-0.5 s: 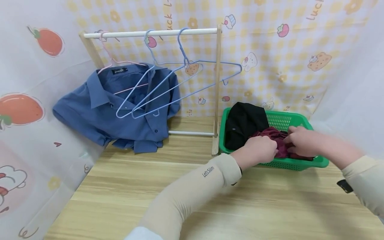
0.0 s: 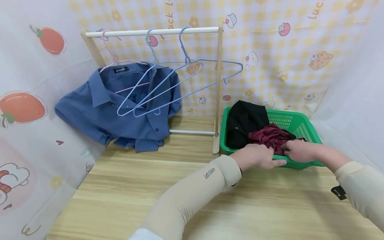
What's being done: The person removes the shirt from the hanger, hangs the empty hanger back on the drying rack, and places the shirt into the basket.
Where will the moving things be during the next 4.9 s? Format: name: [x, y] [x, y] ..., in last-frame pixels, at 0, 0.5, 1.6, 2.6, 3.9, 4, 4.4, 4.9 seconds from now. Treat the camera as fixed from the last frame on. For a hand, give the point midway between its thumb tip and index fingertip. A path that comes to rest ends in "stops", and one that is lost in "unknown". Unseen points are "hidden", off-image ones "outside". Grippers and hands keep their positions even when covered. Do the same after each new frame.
maroon shirt: [274, 139] [276, 138] [289, 140] stops
pink hanger: [120, 73] [120, 73] [120, 73] [120, 73] [120, 74] [120, 74] [116, 69] [106, 70]
left hand: [278, 158] [278, 148] [162, 74] [80, 76] [78, 86] [78, 86] [72, 81] [62, 86]
right hand: [282, 155] [274, 145] [225, 93] [215, 80] [213, 82] stops

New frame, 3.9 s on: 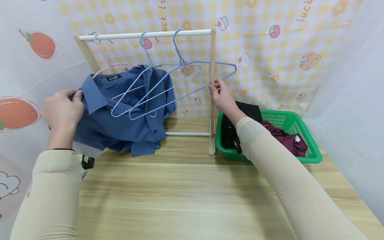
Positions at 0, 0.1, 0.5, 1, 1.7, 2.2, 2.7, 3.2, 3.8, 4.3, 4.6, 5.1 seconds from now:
blue collared shirt: [119, 113] [119, 114] [114, 110] [112, 110] [127, 131] [126, 142] [119, 151] [116, 160] [131, 163] [154, 159] [182, 164] [213, 163]
pink hanger: [114, 76] [114, 76] [110, 71] [100, 73] [119, 108] [118, 125] [111, 137] [110, 151] [133, 156] [151, 142] [183, 141] [215, 128]
left hand: [72, 89] [71, 88] [65, 83] [55, 89] [81, 122] [80, 144] [66, 162] [58, 175] [75, 177] [96, 155] [128, 148] [162, 132]
right hand: [207, 83] [207, 84] [207, 84] [207, 84] [207, 84] [207, 84] [207, 84] [207, 84] [208, 83] [205, 136] [232, 142] [270, 133]

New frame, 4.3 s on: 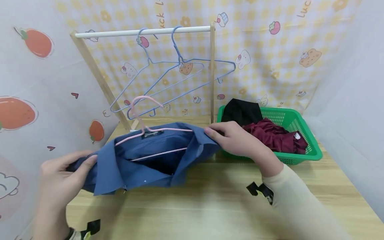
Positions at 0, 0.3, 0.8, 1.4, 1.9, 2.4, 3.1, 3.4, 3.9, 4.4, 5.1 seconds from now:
blue collared shirt: [153, 159] [182, 164] [213, 162] [206, 174] [205, 175] [206, 174] [201, 175] [203, 175] [196, 173] stops
pink hanger: [150, 141] [182, 140] [215, 126] [203, 144] [204, 144] [206, 146] [203, 147] [204, 145] [193, 143] [194, 141] [198, 144]
left hand: [93, 156] [126, 148] [161, 131] [154, 148] [156, 149] [159, 151] [150, 153] [154, 152] [144, 151] [145, 150] [149, 151]
right hand: [204, 135] [232, 141] [271, 131] [253, 147] [249, 146] [239, 146] [249, 152] [244, 148] [239, 145] [246, 146] [235, 146]

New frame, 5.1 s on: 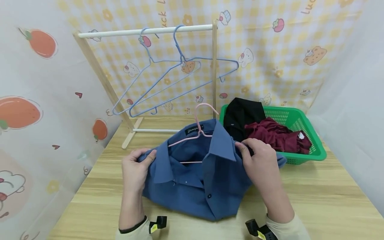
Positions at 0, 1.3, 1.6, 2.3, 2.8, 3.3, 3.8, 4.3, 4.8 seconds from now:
blue collared shirt: [200, 173] [199, 173] [203, 174] [201, 172] [202, 176] [202, 176] [203, 176] [205, 179] [207, 180]
pink hanger: [200, 143] [203, 143] [207, 143] [201, 143] [217, 147] [224, 147] [223, 148] [219, 149] [213, 155]
left hand: [151, 150] [152, 149] [156, 150] [143, 147] [136, 150] [136, 155] [132, 158] [126, 150] [158, 168]
right hand: [236, 146] [243, 146] [240, 146] [253, 148] [250, 151] [261, 150] [258, 150] [254, 150] [253, 148]

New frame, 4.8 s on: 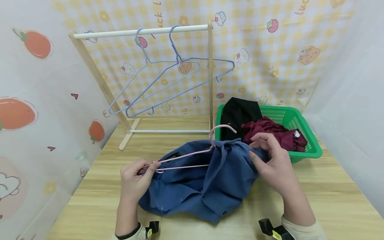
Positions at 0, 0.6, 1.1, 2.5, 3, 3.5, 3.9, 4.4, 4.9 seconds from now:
blue collared shirt: [204, 179] [207, 182] [207, 182] [210, 182] [212, 182] [211, 183] stops
pink hanger: [210, 154] [216, 157] [214, 155] [174, 152] [172, 151] [158, 141] [156, 140] [155, 138] [152, 136]
left hand: [155, 167] [158, 168] [155, 167] [116, 165] [115, 168] [106, 169] [104, 168] stops
right hand: [249, 146] [229, 157] [231, 155] [262, 149] [268, 147] [264, 156] [263, 169] [265, 177] [270, 155]

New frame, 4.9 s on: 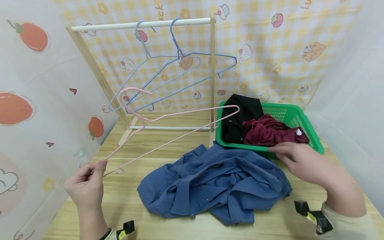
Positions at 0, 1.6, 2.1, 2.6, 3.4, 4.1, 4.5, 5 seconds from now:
pink hanger: [152, 133] hidden [79, 74] [97, 65] [111, 74] [114, 72] stops
right hand: [272, 154] [208, 71] [208, 71] [208, 70] [207, 71] [210, 69] [226, 143] [244, 184]

